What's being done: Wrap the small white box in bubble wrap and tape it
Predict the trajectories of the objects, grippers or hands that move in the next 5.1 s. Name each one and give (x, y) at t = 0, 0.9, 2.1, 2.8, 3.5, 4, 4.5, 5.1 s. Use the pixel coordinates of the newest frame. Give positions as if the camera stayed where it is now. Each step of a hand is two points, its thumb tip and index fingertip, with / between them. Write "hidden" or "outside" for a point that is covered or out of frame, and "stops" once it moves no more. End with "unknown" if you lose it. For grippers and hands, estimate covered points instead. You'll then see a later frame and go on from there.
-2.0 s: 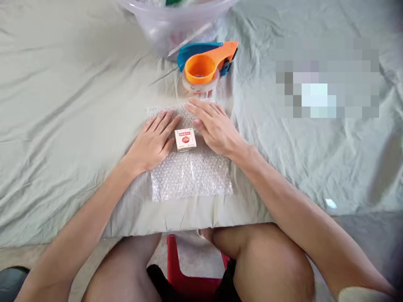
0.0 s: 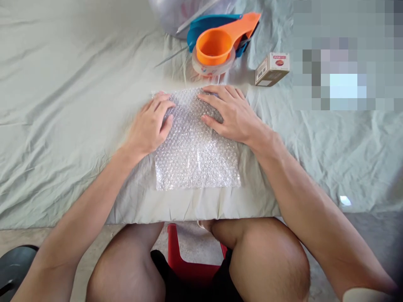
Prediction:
small white box with red label: (273, 69) (265, 70) (190, 118) (191, 118) (191, 118) (191, 118) (191, 118) (189, 124)
bubble wrap sheet: (196, 141) (194, 142) (194, 142) (194, 142) (195, 139) (196, 139) (188, 142) (187, 139)
left hand: (171, 116)/(177, 106) (158, 112)/(169, 107) (153, 110)/(171, 108) (148, 102)/(148, 92) (160, 104)/(149, 91) (176, 109)/(166, 88) (175, 107)/(170, 101) (183, 113)/(178, 102)
right hand: (200, 121)/(193, 99) (255, 75)/(258, 48) (186, 126)/(184, 108) (222, 85)/(227, 88) (229, 82)/(234, 90) (214, 81)/(224, 113) (202, 99)/(203, 116) (195, 123)/(190, 119)

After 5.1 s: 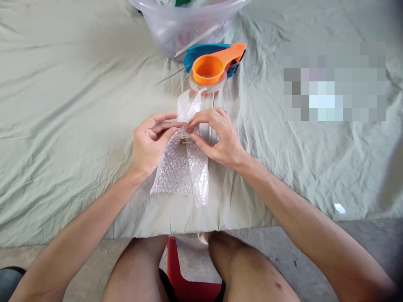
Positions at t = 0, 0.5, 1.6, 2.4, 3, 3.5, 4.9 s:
bubble wrap sheet: (185, 151) (187, 152) (195, 152) (192, 157) (193, 159) (189, 161) (190, 141)
left hand: (181, 126)/(177, 117) (184, 131)/(184, 127) (190, 136)/(165, 124) (197, 139)/(179, 112) (192, 137)/(187, 126) (183, 139)/(188, 140) (188, 136)/(183, 136)
right hand: (192, 136)/(188, 132) (197, 133)/(188, 136) (191, 131)/(203, 118) (190, 134)/(190, 129) (191, 131)/(192, 131) (204, 139)/(191, 137) (196, 148)/(189, 135)

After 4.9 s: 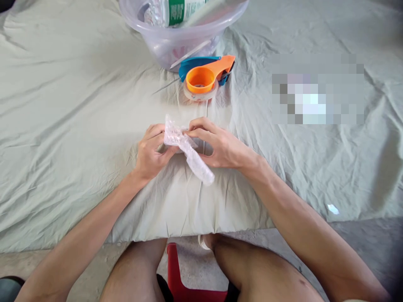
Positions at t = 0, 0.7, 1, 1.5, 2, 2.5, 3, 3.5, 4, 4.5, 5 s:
bubble wrap sheet: (185, 147) (187, 134) (189, 136) (186, 139) (185, 147) (185, 150) (182, 143) (184, 143) (185, 146) (185, 147) (179, 144)
left hand: (182, 142)/(179, 142) (183, 142)/(167, 117) (183, 142)/(180, 131) (178, 138)/(182, 137) (177, 143)/(184, 130) (184, 159)/(184, 136) (170, 153)/(182, 125) (172, 139)/(179, 131) (174, 142)/(180, 138) (182, 147)/(181, 137) (180, 148)/(179, 143)
right hand: (190, 153)/(184, 141) (186, 139)/(196, 139) (184, 137)/(204, 128) (188, 133)/(198, 137) (188, 136)/(179, 136) (182, 167)/(178, 137) (188, 150)/(177, 127) (195, 151)/(178, 127) (180, 160)/(175, 132) (183, 157)/(181, 140) (192, 151)/(180, 143)

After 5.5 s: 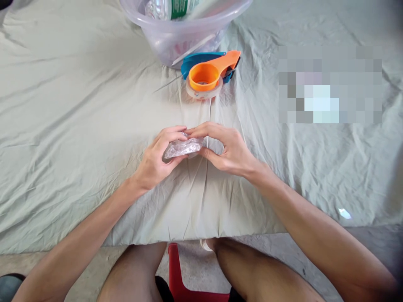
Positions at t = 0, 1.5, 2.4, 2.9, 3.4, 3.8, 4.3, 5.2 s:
bubble wrap sheet: (183, 148) (193, 152) (208, 167) (205, 168) stops
strip of clear tape: hidden hidden hidden (341, 228) (307, 214) (310, 212) (328, 227) hidden
left hand: (188, 154)/(188, 140) (192, 166)/(201, 154) (201, 176)/(213, 178) (197, 179)/(204, 173) (190, 167)/(205, 169) (189, 166)/(208, 170) (192, 168)/(206, 171) (196, 172)/(199, 171)
right hand: (198, 147)/(186, 143) (191, 159)/(200, 137) outside (341, 238)/(329, 209) (315, 214)/(299, 211) (305, 210)/(314, 219) (330, 223)/(323, 226) (300, 249)/(314, 251)

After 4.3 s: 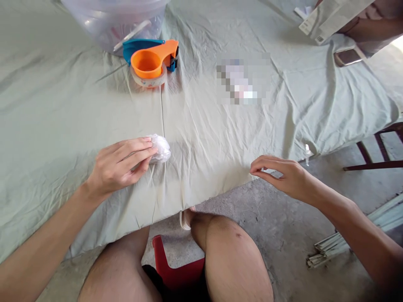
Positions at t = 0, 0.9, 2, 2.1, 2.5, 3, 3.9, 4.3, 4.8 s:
bubble wrap sheet: (159, 148) (156, 148) (151, 148) (151, 149) (150, 144) (155, 148) (159, 148) (155, 148) (155, 150)
strip of clear tape: (253, 175) hidden (162, 137) (162, 136) (159, 136) (161, 137) (163, 140) (161, 143) (164, 145)
left hand: (148, 152)/(159, 151) (151, 154)/(154, 153) (152, 154)/(152, 155) (153, 154)/(150, 155) (152, 153)/(154, 156) (151, 153)/(154, 156) (153, 156)/(149, 163) (151, 153)/(155, 153) (152, 148)/(146, 143)
right hand: (253, 172)/(251, 176) (222, 186)/(228, 185) (149, 139)/(161, 132) (150, 141)/(160, 132) (158, 142)/(157, 133) (157, 141)/(163, 133) (161, 137)/(166, 139) (150, 140)/(170, 143) (153, 150)/(166, 144)

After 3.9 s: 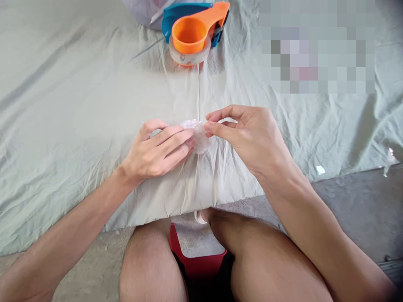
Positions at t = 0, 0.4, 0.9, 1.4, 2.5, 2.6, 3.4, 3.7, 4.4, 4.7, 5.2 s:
bubble wrap sheet: (196, 137) (194, 136) (192, 138) (187, 139) (192, 138) (192, 138) (192, 138) (192, 139) (185, 123) (189, 136) (180, 136)
left hand: (187, 145)/(182, 152) (187, 141)/(192, 142) (191, 135)/(183, 129) (171, 148)/(185, 138) (170, 118)/(173, 107) (172, 125)/(178, 103) (194, 154)/(198, 113) (202, 167)/(209, 125) (189, 136)/(187, 98) (185, 141)/(197, 114) (188, 146)/(180, 113)
right hand: (200, 123)/(207, 126) (189, 125)/(209, 132) (189, 139)/(203, 133) (195, 149)/(175, 123) (212, 146)/(199, 96) (262, 83)/(227, 47) (223, 72)/(199, 80) (209, 83)/(193, 91) (204, 82)/(187, 95) (205, 80)/(189, 95) (192, 106)/(180, 117)

